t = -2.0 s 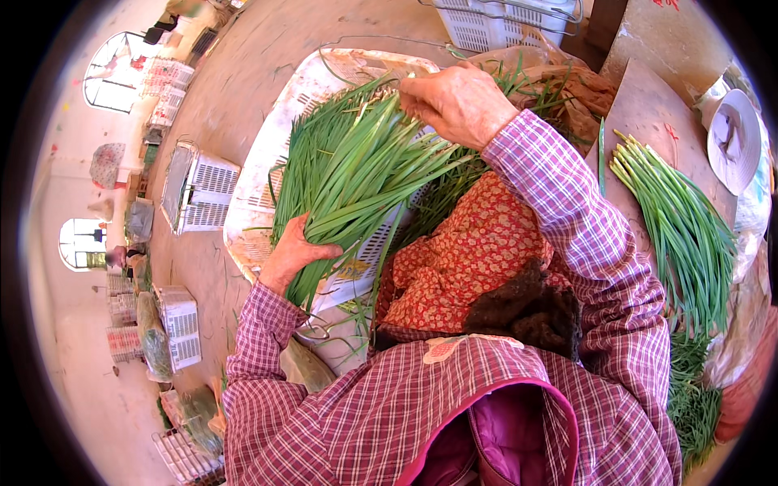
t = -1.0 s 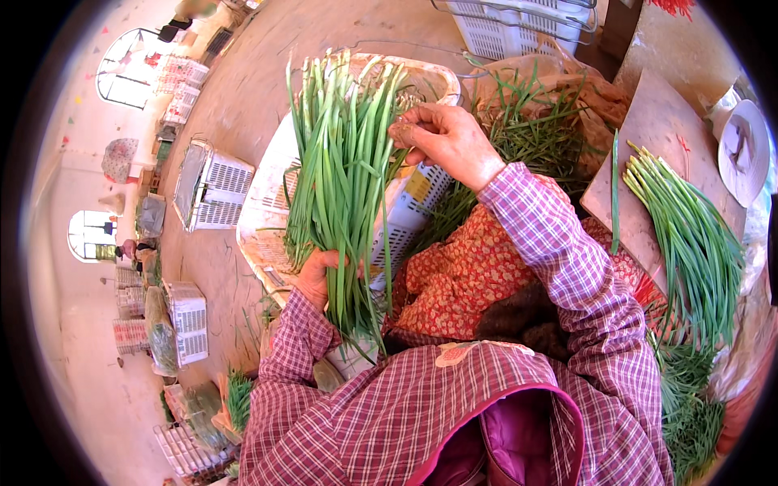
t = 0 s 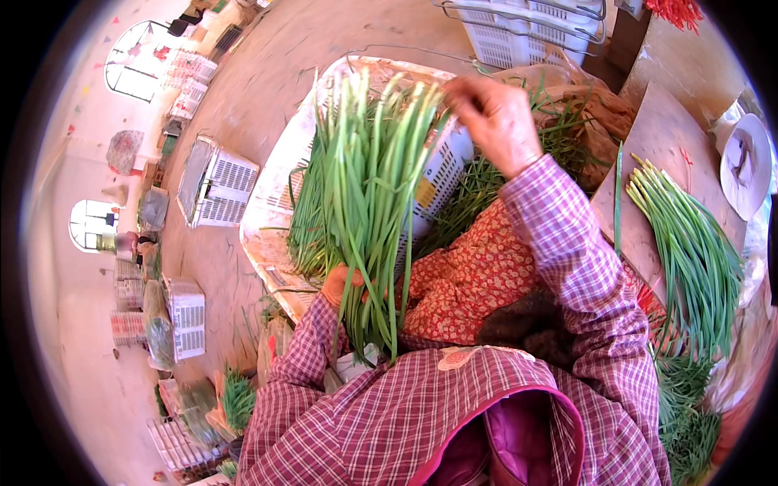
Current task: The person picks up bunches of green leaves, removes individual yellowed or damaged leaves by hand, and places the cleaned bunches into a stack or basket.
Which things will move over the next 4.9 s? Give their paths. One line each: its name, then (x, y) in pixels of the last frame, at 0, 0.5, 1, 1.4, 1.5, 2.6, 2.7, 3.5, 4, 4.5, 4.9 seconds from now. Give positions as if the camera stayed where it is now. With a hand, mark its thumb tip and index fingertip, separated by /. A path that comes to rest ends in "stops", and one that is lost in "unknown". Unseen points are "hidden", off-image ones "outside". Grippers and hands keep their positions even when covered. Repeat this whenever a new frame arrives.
bunch of green garlic chives: (371, 194) (392, 201) (393, 212) (388, 182) (392, 142) (454, 184) (451, 188) (449, 192) (451, 194) stops
left hand: (358, 277)/(376, 266) (379, 273)/(391, 261) (376, 278)/(386, 258) (393, 238)/(390, 211) (420, 201)/(404, 171) (349, 133)/(382, 105) (353, 137)/(386, 109) (367, 136)/(402, 111) (362, 135)/(401, 109) (368, 133)/(411, 109) (392, 134)/(428, 111)
right hand: (458, 96)/(454, 89) (413, 136)/(424, 122) (537, 52)/(544, 47) (459, 163)/(491, 122) (401, 182)/(424, 129) (469, 232)/(458, 200) (489, 199)/(468, 154) outside (437, 117)/(439, 81) (444, 118)/(454, 106) (440, 84)/(442, 75)

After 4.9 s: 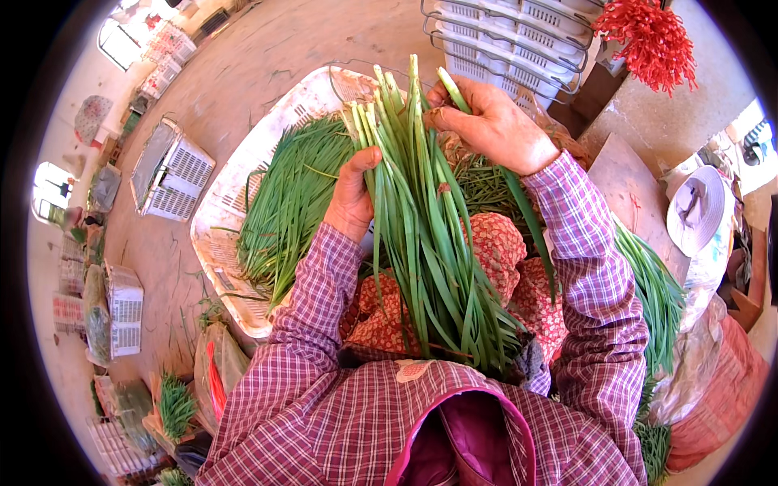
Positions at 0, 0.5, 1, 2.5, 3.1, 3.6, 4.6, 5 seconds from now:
bunch of green garlic chives: (421, 219) (415, 230) (406, 236) (417, 230) (416, 236) (416, 230) (406, 232) (418, 226)
left hand: (372, 153)/(405, 137) (347, 173)/(408, 122) (346, 183)/(401, 127) (355, 174)/(417, 126) (362, 165)/(407, 125) (363, 168)/(410, 121) (374, 170)/(424, 131) (376, 161)/(418, 137)
right hand: (431, 115)/(432, 107) (434, 97)/(439, 76) (501, 61)/(508, 46) (501, 81)/(508, 69) (556, 14)/(524, 19) (414, 130)/(409, 126) (499, 58)/(510, 42) (405, 99)/(392, 92)

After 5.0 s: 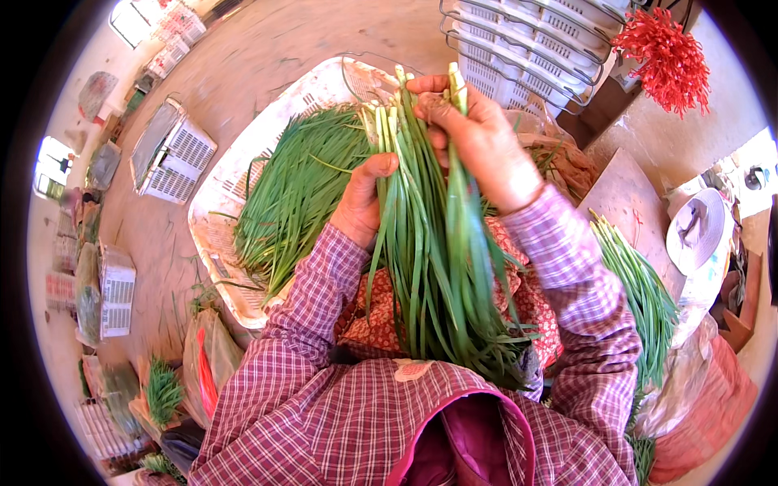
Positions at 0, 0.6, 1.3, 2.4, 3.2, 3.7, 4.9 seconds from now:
bunch of green garlic chives: (425, 225) (431, 231) (442, 230) (441, 239) (435, 75) (432, 55) (339, 38)
left hand: (389, 158)/(430, 137) (423, 176)/(452, 161) (453, 169)/(457, 149) (429, 158)/(456, 156) outside outside outside
right hand: (423, 100)/(410, 91) (475, 38)/(467, 50) (428, 106)/(442, 110) (398, 120)/(379, 94) outside (472, 18)/outside (512, 120)/(517, 103)

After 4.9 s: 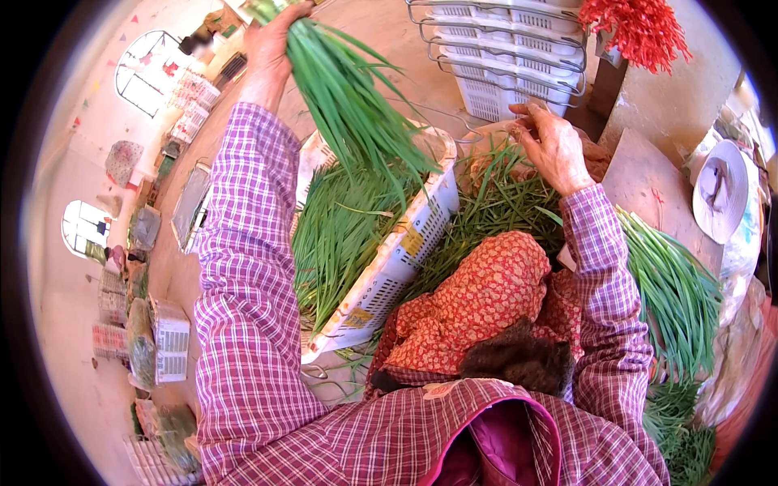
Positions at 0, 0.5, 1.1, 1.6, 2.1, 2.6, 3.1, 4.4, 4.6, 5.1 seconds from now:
bunch of green garlic chives: (340, 91) (486, 62) (750, 235) (671, 279) (660, 268) (667, 281) hidden hidden hidden hidden
left hand: (295, 11)/(293, 8) (586, 93)/(609, 57) unknown
right hand: (514, 133)/(516, 115) (508, 119)/(514, 86) unknown

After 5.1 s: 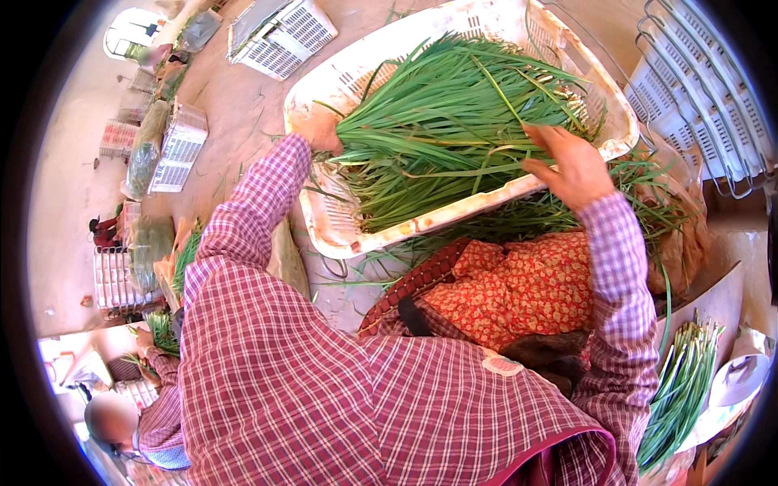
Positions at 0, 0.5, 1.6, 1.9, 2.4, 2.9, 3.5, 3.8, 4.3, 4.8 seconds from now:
bunch of green garlic chives: (432, 107) (432, 129) (451, 107) (479, 104) (501, 101) (512, 99) (635, 125) (675, 159) (667, 174) (633, 165)
left hand: (338, 150)/(334, 136) (389, 156)/(400, 140) (409, 94)/(402, 66) (425, 99)/(422, 67) (454, 82)/(446, 66) (441, 82)/(436, 79) (460, 133)/(439, 82) (592, 73)/(588, 57) (750, 140)/(735, 97) (742, 150)/(720, 131)
right hand: (526, 166)/(531, 128) (400, 171)/(380, 108) (441, 129)/(461, 73) (463, 107)/(491, 74) (516, 90)/(532, 72) (567, 77)/(577, 69) (728, 154)/(721, 145) (747, 195)/(747, 189) (739, 215)/(742, 165) (714, 194)/(720, 158)

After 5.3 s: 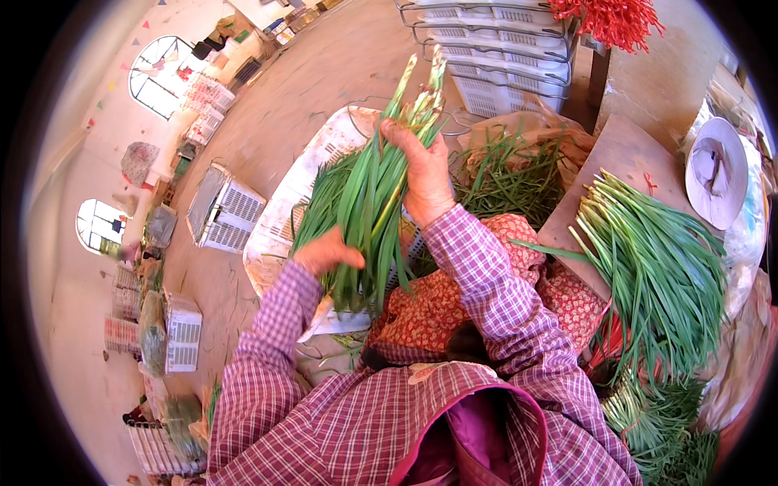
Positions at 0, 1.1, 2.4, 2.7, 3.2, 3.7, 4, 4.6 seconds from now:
bunch of green garlic chives: (377, 188) (362, 197) (364, 223) (368, 226) (374, 224) (357, 216) stops
left hand: (370, 261)/(391, 215) (348, 262)/(364, 236) (346, 272)/(364, 258) (348, 272)/(369, 251) (359, 275)/(387, 258) (358, 261)/(365, 242) (362, 258)/(369, 234) (365, 265)/(364, 233)
right hand: (394, 126)/(396, 115) (415, 134)/(437, 117) (500, 102)/(501, 98) (406, 179)/(414, 182) (437, 157)/(437, 155) (412, 170)/(427, 153) (400, 189)/(409, 178) (415, 163)/(415, 131)

